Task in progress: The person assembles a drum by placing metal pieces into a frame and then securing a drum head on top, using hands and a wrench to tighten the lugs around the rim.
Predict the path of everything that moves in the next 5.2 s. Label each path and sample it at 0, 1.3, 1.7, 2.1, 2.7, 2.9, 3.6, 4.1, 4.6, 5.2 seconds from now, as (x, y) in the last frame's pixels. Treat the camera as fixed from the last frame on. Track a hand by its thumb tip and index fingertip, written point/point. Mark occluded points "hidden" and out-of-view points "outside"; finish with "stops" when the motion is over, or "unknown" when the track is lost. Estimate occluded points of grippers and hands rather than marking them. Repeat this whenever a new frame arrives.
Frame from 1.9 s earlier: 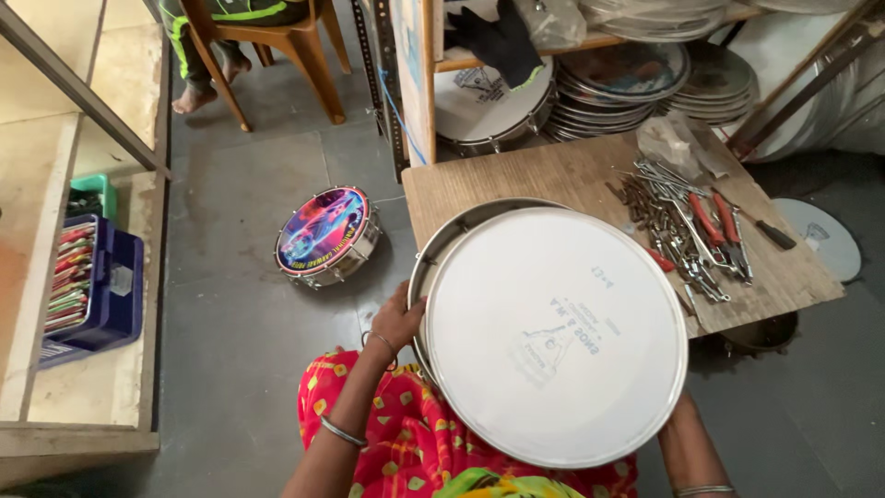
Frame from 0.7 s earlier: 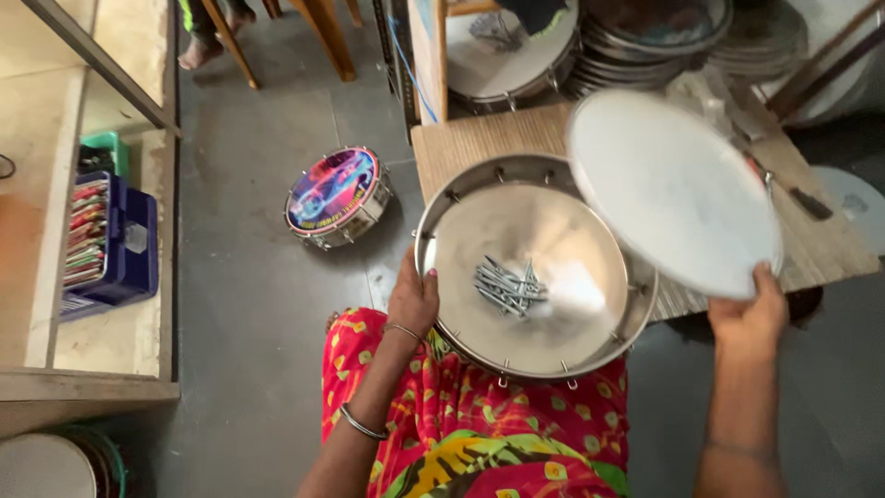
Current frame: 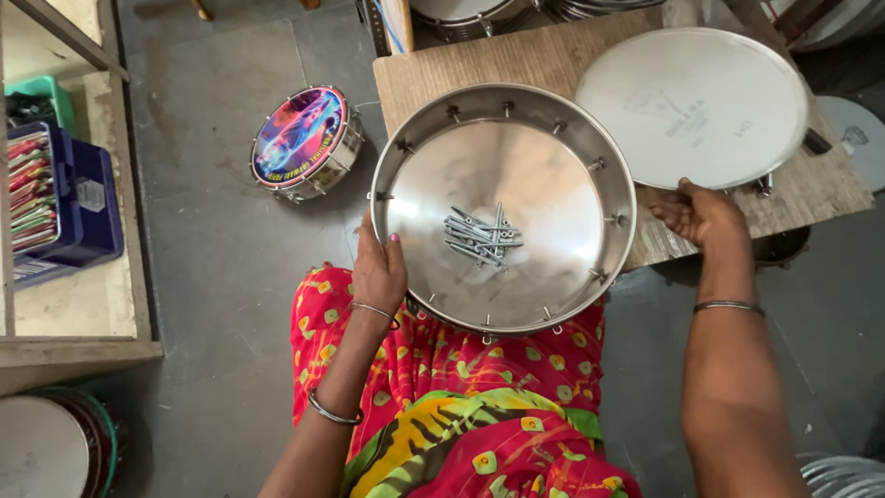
white printed drum head: (691, 108) (657, 96) stops
steel drum shell with lugs: (502, 210) (488, 203) (493, 211) (475, 211) (492, 210) (485, 213) (490, 213) stops
bunch of long silver bolts: (481, 235) (435, 224) (451, 221) (620, 114) (661, 219) (629, 200) stops
handful of small metal nuts: hidden hidden hidden (464, 240) (464, 240) (464, 240) (464, 240) (457, 247) (444, 249) (440, 266)
left hand: (393, 235)/(371, 205) (389, 231)/(360, 200) (389, 252)/(361, 219) (369, 261)/(350, 221) (377, 255)/(353, 217) (373, 258)/(347, 221) (378, 260)/(353, 218) (385, 265)/(348, 229) (392, 270)/(352, 230) (393, 266)/(351, 230)
right hand: (688, 176)/(677, 187) (447, 245)/(461, 226) (451, 233)/(458, 225) (584, 117)/(580, 119) (643, 212)/(647, 216) (623, 203)/(639, 199) (647, 126)/(655, 113) (442, 233)/(450, 213) (435, 250)/(447, 241) (432, 290)/(436, 267)

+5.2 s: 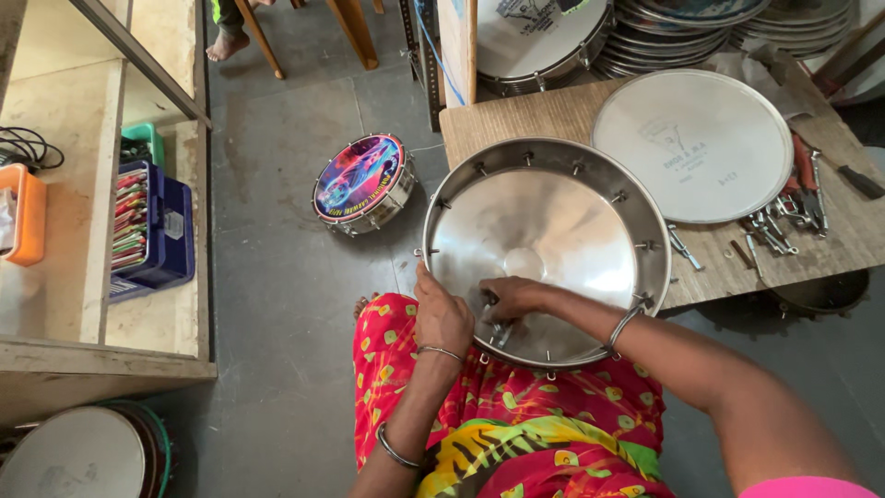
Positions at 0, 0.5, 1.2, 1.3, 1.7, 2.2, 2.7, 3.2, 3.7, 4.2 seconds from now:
steel drum shell with lugs: (546, 253) (544, 253) (537, 248) (539, 246) (534, 245) (529, 242) (540, 254) (539, 248) (537, 251) (527, 247)
handful of small metal nuts: (492, 300) (498, 301) (722, 211) (708, 229) (695, 234) (678, 230) stops
single silver bolt: (538, 268) (538, 268) (538, 268) (538, 268) (538, 268) (538, 268) (513, 285) (497, 282) (530, 244) (732, 232)
left hand: (452, 296)/(416, 262) (448, 297)/(417, 262) (442, 293)/(419, 255) (441, 291)/(421, 252) (434, 291)/(407, 256) (431, 292)/(402, 256) (440, 295)/(410, 259) (440, 290)/(408, 257) (438, 291)/(407, 256) (430, 291)/(404, 253)
right hand: (485, 323)/(488, 301) (496, 324)/(495, 315) (702, 210)/(703, 208) (691, 223)/(694, 224) (681, 229)/(693, 225) (513, 249)/(507, 236) (503, 277)/(494, 261) (482, 277)/(483, 270) (513, 241)/(509, 233) (717, 224)/(718, 217)

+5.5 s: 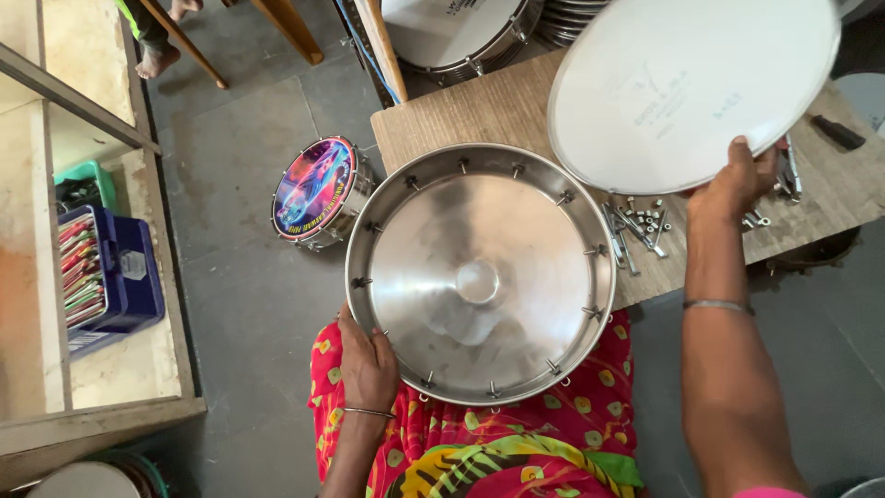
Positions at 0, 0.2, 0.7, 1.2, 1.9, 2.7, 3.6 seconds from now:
white printed drum head: (691, 86) (723, 63) (494, 200) (512, 196) (641, 112) (639, 138) (639, 138)
steel drum shell with lugs: (480, 274) (477, 273) (482, 277) (487, 267) (488, 277) (493, 289) (491, 278)
left hand: (374, 330)/(349, 295) (374, 329)/(347, 295) (383, 314)/(354, 289) (383, 304)/(366, 298) (378, 302)/(357, 297) (362, 290)/(351, 284) (357, 268)/(359, 255)
right hand: (734, 142)/(763, 119) (767, 127)/(771, 118) (600, 254)/(576, 245) (594, 244)/(568, 237) (657, 139)/(642, 133) (636, 221)/(620, 225) (608, 235)/(612, 225)

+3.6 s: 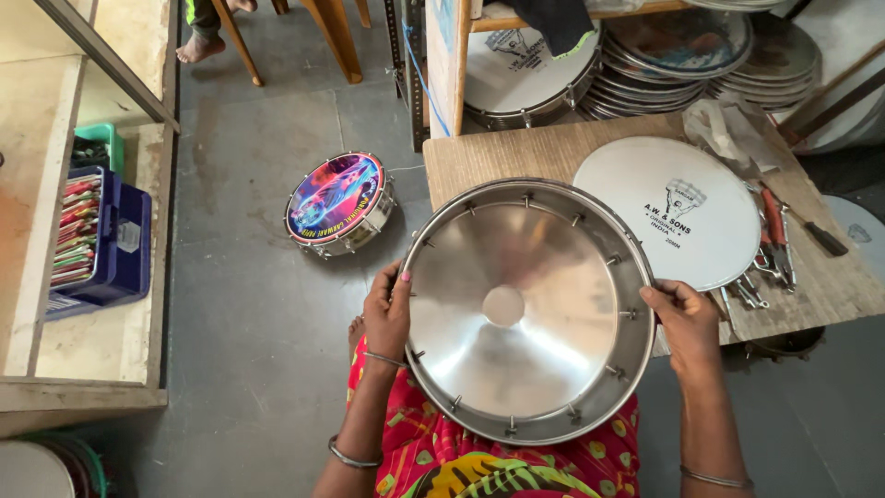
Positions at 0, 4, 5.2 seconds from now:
white printed drum head: (671, 212) (742, 201) (539, 239)
steel drum shell with lugs: (527, 311) (538, 255) (538, 255)
dark metal hoop: (527, 304) hidden (255, 395)
right hand: (642, 292)/(645, 284) (805, 301)/(813, 284) (648, 284)/(662, 273)

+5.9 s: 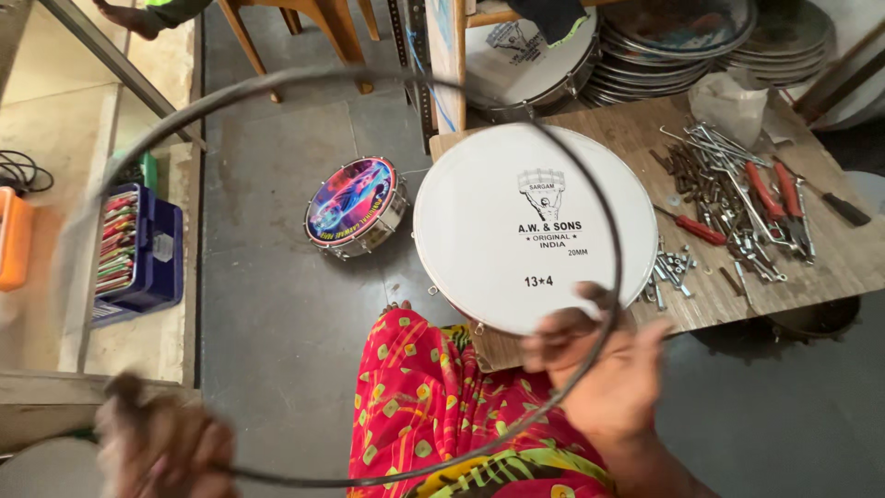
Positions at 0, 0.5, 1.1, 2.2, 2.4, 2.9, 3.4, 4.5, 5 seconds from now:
white printed drum head: (535, 228) (535, 228) (537, 228) (535, 233) (535, 233) (534, 234) (522, 258) (541, 249) (558, 242)
steel drum shell with lugs: (532, 243) (532, 243) (535, 239) (534, 245) (533, 244) (533, 244) (521, 268) (539, 259) (553, 253)
dark metal hoop: (346, 277) (543, 231) (536, 230) (535, 235) (534, 235) (534, 236) (523, 257) (541, 250) (559, 244)
left hand: (115, 406)/(134, 369) (417, 221)/(402, 193) (431, 213)/(411, 199) (423, 218)/(419, 208) (424, 216)/(409, 209) (425, 217)/(439, 227) (414, 236)/(432, 253) (429, 233)/(432, 232) (445, 231)/(438, 229)
right hand: (667, 322)/(572, 294) (741, 246)/(695, 206) (698, 231)/(659, 220) (656, 231)/(650, 227) (658, 231)/(635, 231) (653, 236)/(628, 237) (639, 280)/(618, 288) (660, 260)/(631, 257) (677, 239)/(652, 240)

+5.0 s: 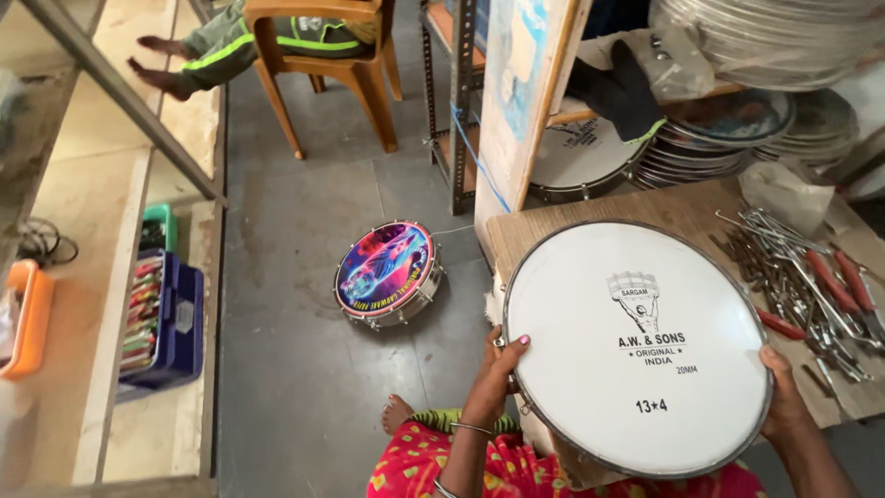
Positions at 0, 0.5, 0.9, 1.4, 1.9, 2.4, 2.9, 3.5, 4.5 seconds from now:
white printed drum head: (636, 347) (638, 351) (629, 348) (638, 361) (635, 363) (632, 357) (620, 345) (624, 349) (646, 377)
steel drum shell with lugs: (628, 356) (629, 362) (621, 359) (633, 375) (634, 378) (631, 370) (618, 359) (622, 361) (647, 389)
dark metal hoop: (636, 349) (637, 353) (629, 349) (638, 362) (635, 363) (632, 357) (620, 345) (624, 349) (646, 379)
left hand: (522, 340)/(502, 326) (515, 341)/(509, 324) (507, 350)/(503, 339) (534, 382)/(533, 369) (538, 383)/(530, 380) (537, 375)/(532, 375) (520, 372)/(519, 357) (525, 367)/(508, 339) (535, 395)/(530, 377)
right hand: (765, 347)/(728, 339) (776, 359)/(739, 350) (768, 360)/(729, 344) (765, 380)/(723, 361) (762, 393)/(717, 369) (759, 385)/(711, 366) (752, 366)/(705, 348) (754, 368)/(702, 350) (799, 372)/(742, 358)

